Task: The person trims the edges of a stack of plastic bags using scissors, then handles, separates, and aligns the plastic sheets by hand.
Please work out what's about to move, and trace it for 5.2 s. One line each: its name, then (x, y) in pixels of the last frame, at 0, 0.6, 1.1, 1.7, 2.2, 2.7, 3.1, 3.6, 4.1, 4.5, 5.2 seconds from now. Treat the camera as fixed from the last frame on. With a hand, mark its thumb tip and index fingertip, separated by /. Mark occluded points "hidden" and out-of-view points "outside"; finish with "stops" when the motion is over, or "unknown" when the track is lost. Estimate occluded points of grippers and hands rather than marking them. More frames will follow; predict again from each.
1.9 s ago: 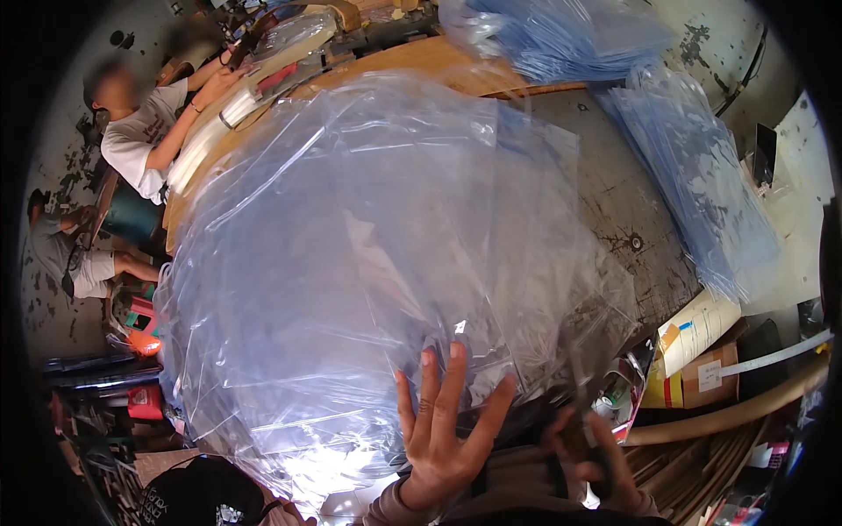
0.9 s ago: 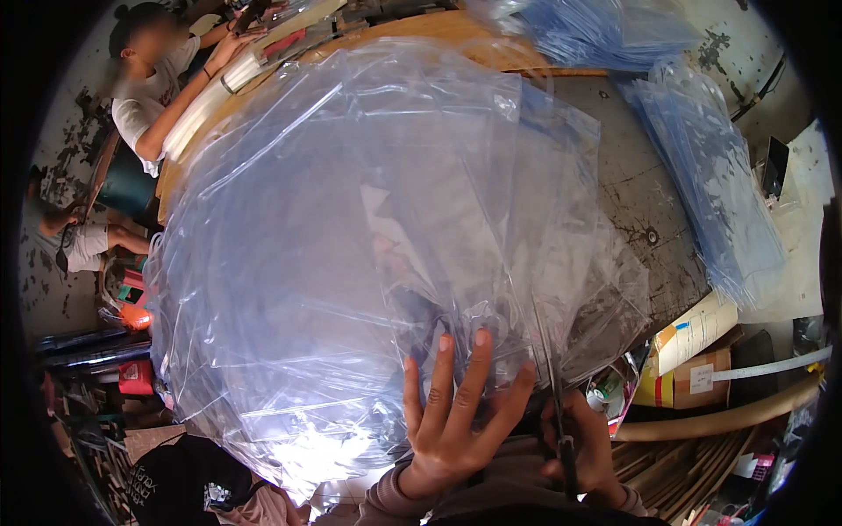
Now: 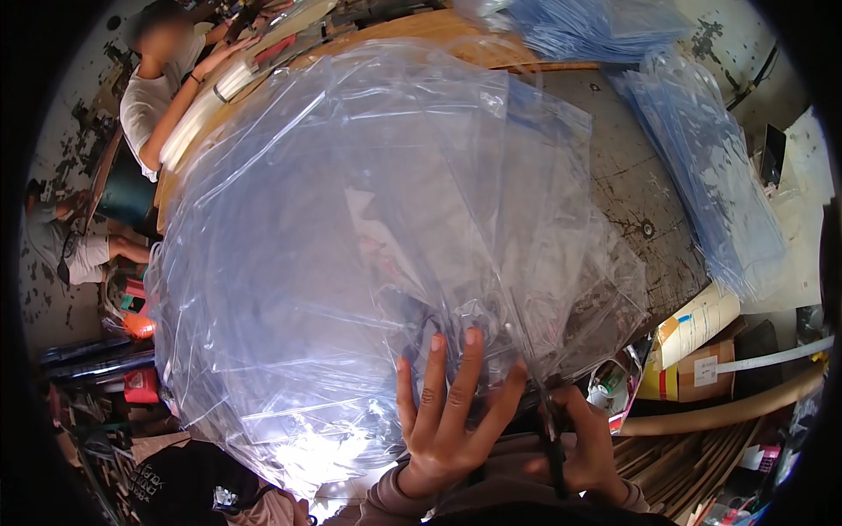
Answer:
large black-handled scissors: (541, 384) (540, 382) (540, 383) (540, 379) (536, 381) (534, 377) (542, 382) (543, 374) (661, 240) (650, 239) (650, 245)
clear plastic bag with handles: (366, 256) (366, 255) (367, 257) (366, 255) (352, 253) (349, 260) (358, 268) (362, 269) (355, 294) (404, 290) (664, 249)
left hand: (497, 385)/(513, 366) (500, 383)/(512, 365) (502, 382)/(512, 365) (500, 383)/(511, 363) (496, 388)/(508, 366) (509, 390)/(514, 369) (512, 401)/(521, 383) (504, 406)/(519, 389) (494, 408)/(482, 412) (487, 419)/(469, 405) (507, 449)/(505, 434)
right hand: (509, 474)/(542, 405) (525, 480)/(535, 413) (536, 475)/(533, 412) (530, 468)/(536, 413) (523, 459)/(534, 408) (528, 461)/(531, 406) (543, 458)/(531, 401) (524, 448)/(533, 401) (659, 303)/(690, 273) (655, 296)/(676, 270) (773, 242)/(779, 206)

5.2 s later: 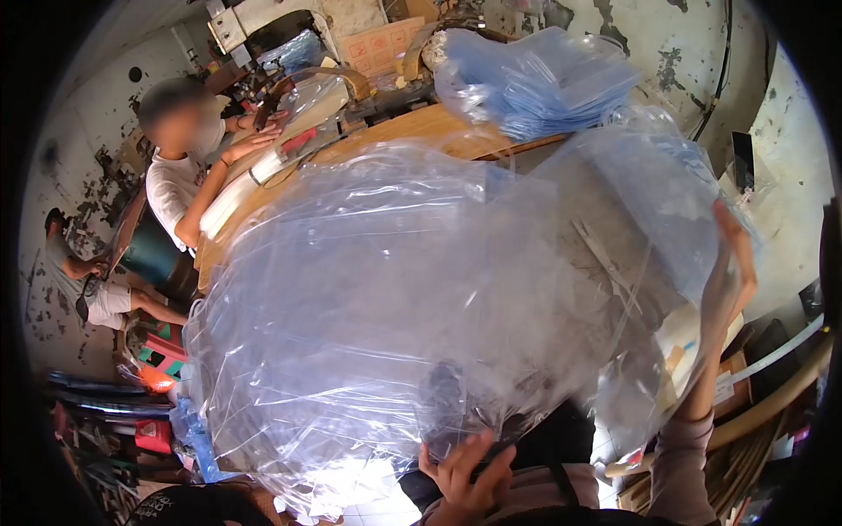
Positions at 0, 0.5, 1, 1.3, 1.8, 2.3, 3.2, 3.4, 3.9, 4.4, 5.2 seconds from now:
clear plastic bag with handles: (612, 276) (676, 96) (675, 192) (672, 198) stops
clear plastic bag with handles: hidden (375, 307) (375, 307) (382, 308) (428, 345) (427, 343) (419, 348) (418, 342) (448, 345) (482, 309) (535, 308)
left hand: (510, 461)/(507, 448) (517, 444)/(514, 423) (496, 458)/(498, 437) (453, 429)/(437, 401) (527, 462)/(520, 441) (538, 461)/(530, 438) (551, 424)/(534, 391) (519, 446)/(499, 405) (405, 429)/(348, 421) (494, 461)/(459, 401) (557, 432)/(547, 387)
right hand: (717, 240)/(713, 208) (774, 111)/(769, 90) (715, 221)/(703, 187) (650, 274)/(655, 237) (540, 301)/(544, 271) (550, 271)/(548, 263) (536, 358)/(543, 356) (562, 389)/(573, 384) (569, 360)/(591, 317) (585, 355)/(606, 314) (566, 346)/(595, 303)

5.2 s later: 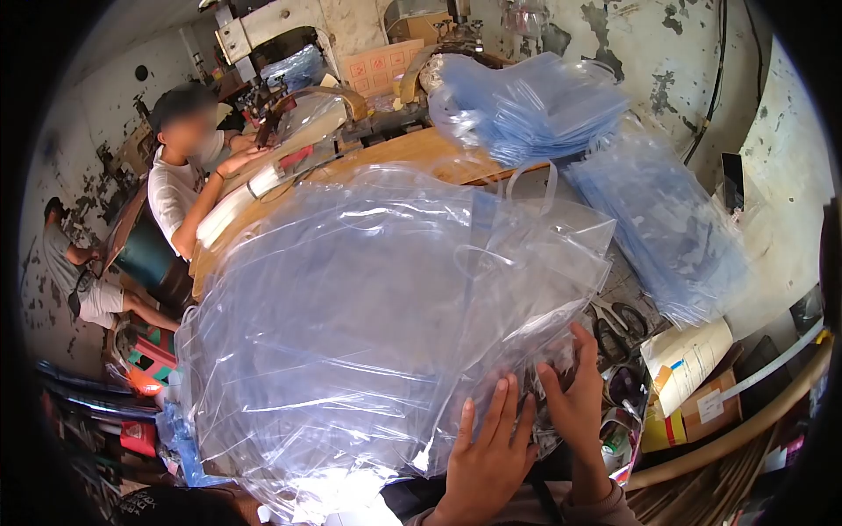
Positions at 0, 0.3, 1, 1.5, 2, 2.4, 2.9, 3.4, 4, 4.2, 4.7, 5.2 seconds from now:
clear plastic bag with handles: (516, 329) (441, 332) (470, 427) (466, 428) (466, 427) (481, 440) (487, 447) (493, 443) (486, 374) (452, 348) (589, 298) (637, 228)
left hand: (536, 448)/(526, 404) (473, 449)/(431, 404) (325, 460)/(339, 426) (348, 484)/(343, 407) (358, 467)/(322, 437) (405, 493)/(385, 451) (393, 494)/(410, 479) (422, 494)/(432, 478) (362, 447)/(339, 407) (306, 437)/(280, 415) (384, 462)/(355, 398) (421, 475)/(396, 436)
right hand: (545, 365)/(574, 324) (550, 368)/(567, 326) (608, 429)/(587, 391) (633, 375)/(567, 364) (568, 399)/(555, 382) (565, 420)/(557, 400) (587, 415)/(579, 414) (600, 414)/(606, 415) (605, 329)/(595, 283) (635, 371)/(622, 321) (701, 284)/(718, 245) (763, 256)/(776, 245)

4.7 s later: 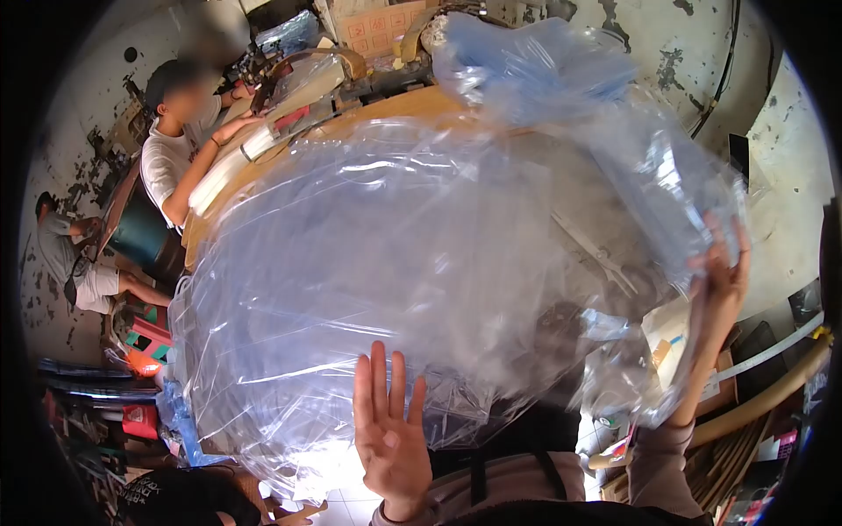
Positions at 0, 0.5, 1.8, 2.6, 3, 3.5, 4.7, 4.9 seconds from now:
clear plastic bag with handles: (605, 256) (669, 194) stops
clear plastic bag with handles: hidden (361, 285) (383, 250) (408, 277) (404, 278) (371, 232) (447, 320) (467, 320)
left hand: (392, 433)/(357, 362) (431, 447)/(402, 404) (410, 366)/(392, 375) (484, 412)/(465, 411) (481, 414)/(466, 411) (481, 435)/(484, 421) (434, 307)/(441, 238) (454, 317)/(456, 245)
right hand: (713, 254)/(730, 217) (769, 238)/(782, 229) (500, 370)/(495, 332) (527, 384)/(511, 339) (529, 377)/(511, 334) (500, 297)/(479, 260) (572, 351)/(558, 322) (562, 310)/(545, 292)

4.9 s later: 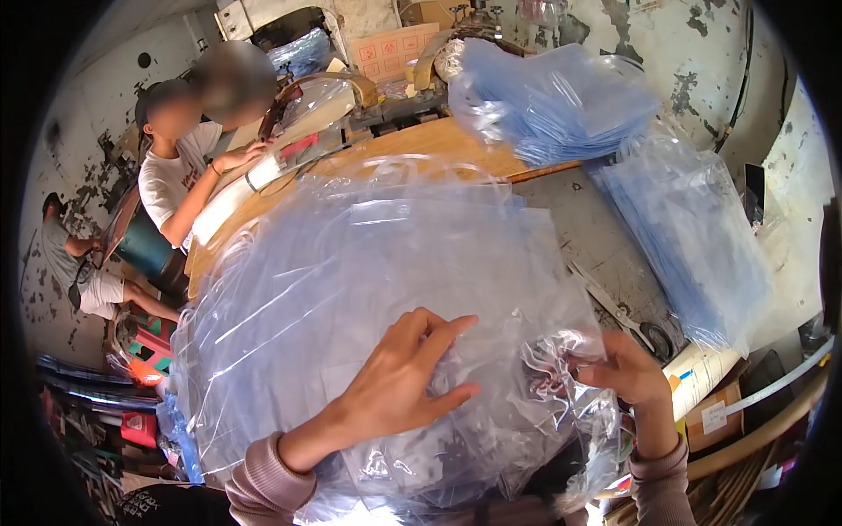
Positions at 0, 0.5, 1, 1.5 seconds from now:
clear plastic bag with handles: (480, 401) (465, 400) (468, 411) (477, 422)
left hand: (466, 391)/(472, 320) (469, 387)/(483, 337) (441, 384)/(480, 368) (494, 388)/(495, 369)
right hand: (577, 385)/(562, 365) (559, 330)/(541, 330) (552, 373)/(553, 306) (538, 377)/(546, 322)

